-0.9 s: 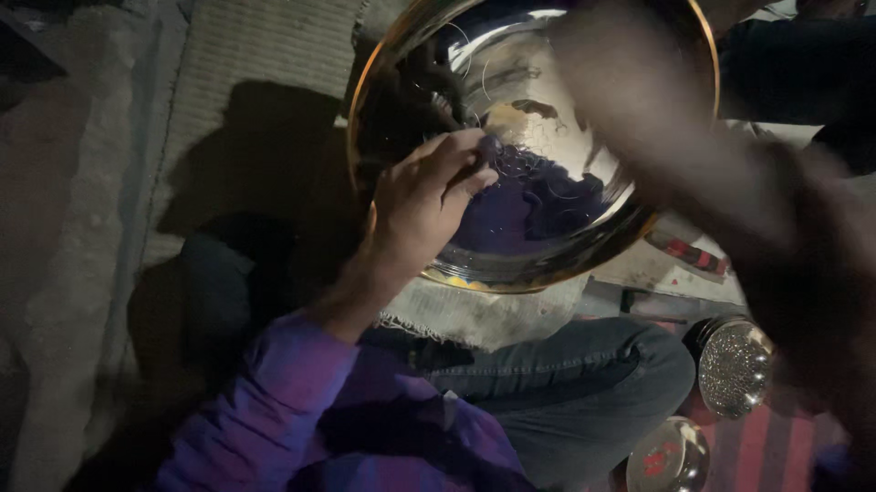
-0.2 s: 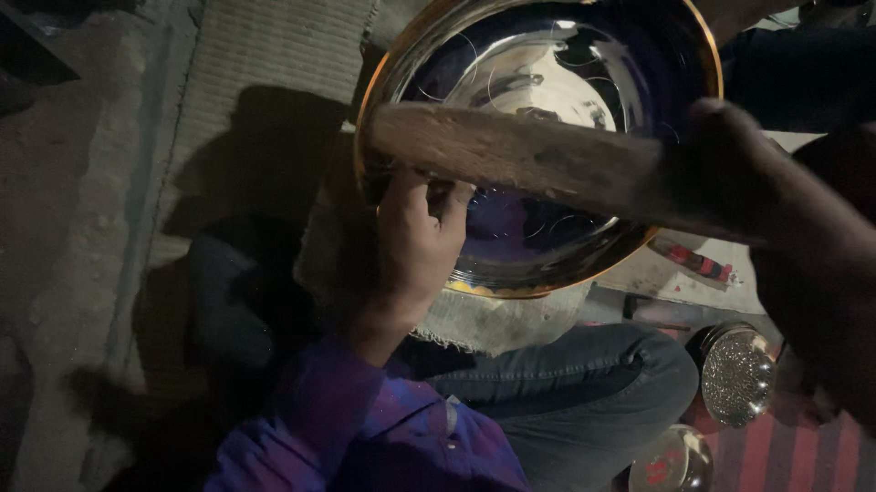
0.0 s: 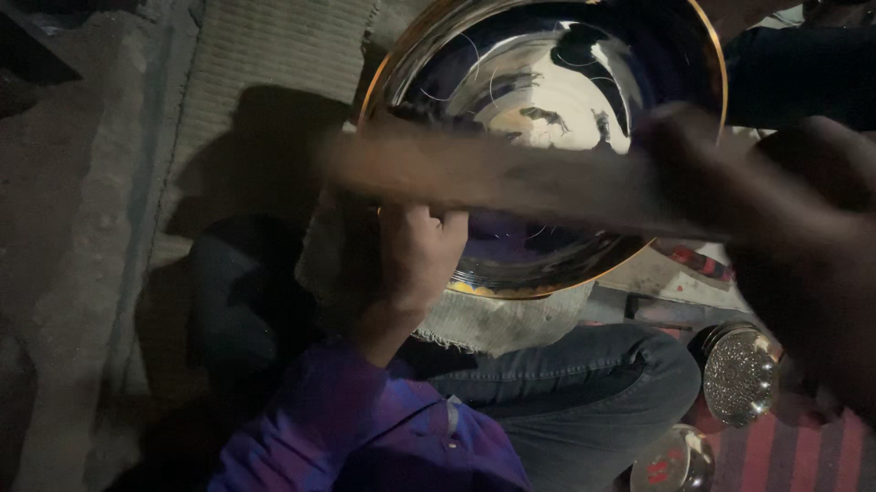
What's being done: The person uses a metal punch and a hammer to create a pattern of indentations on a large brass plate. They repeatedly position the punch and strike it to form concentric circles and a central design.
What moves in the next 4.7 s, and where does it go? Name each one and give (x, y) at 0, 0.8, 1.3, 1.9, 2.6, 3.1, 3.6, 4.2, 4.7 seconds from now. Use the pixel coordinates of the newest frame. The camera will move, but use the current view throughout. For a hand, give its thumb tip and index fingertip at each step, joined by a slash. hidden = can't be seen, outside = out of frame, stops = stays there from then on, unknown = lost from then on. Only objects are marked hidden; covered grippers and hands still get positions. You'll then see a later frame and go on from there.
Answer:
wooden mallet stick: (541, 180) (760, 149) (790, 236) (687, 330) (689, 191) (606, 209) (670, 267) (663, 283) (627, 307)
dark metal punch: hidden (436, 152) (546, 186) (562, 218) (522, 171) (462, 199) (560, 193) (567, 210) (572, 239)
left hand: (458, 191)/(444, 168) (456, 176)/(437, 128) (535, 215)/(573, 173) (533, 224)/(586, 208) (520, 197)/(529, 159) (504, 196)/(498, 175) (542, 216)/(585, 181) (543, 211)/(594, 194) (548, 228)/(595, 238)
right hand: (699, 208)/(681, 123) (628, 254)/(726, 207) (670, 282)/(755, 252) (599, 347)/(662, 322) (691, 282)/(732, 207) (729, 274)/(719, 197) (636, 331)/(698, 283) (638, 322)/(697, 283) (591, 355)/(670, 329)

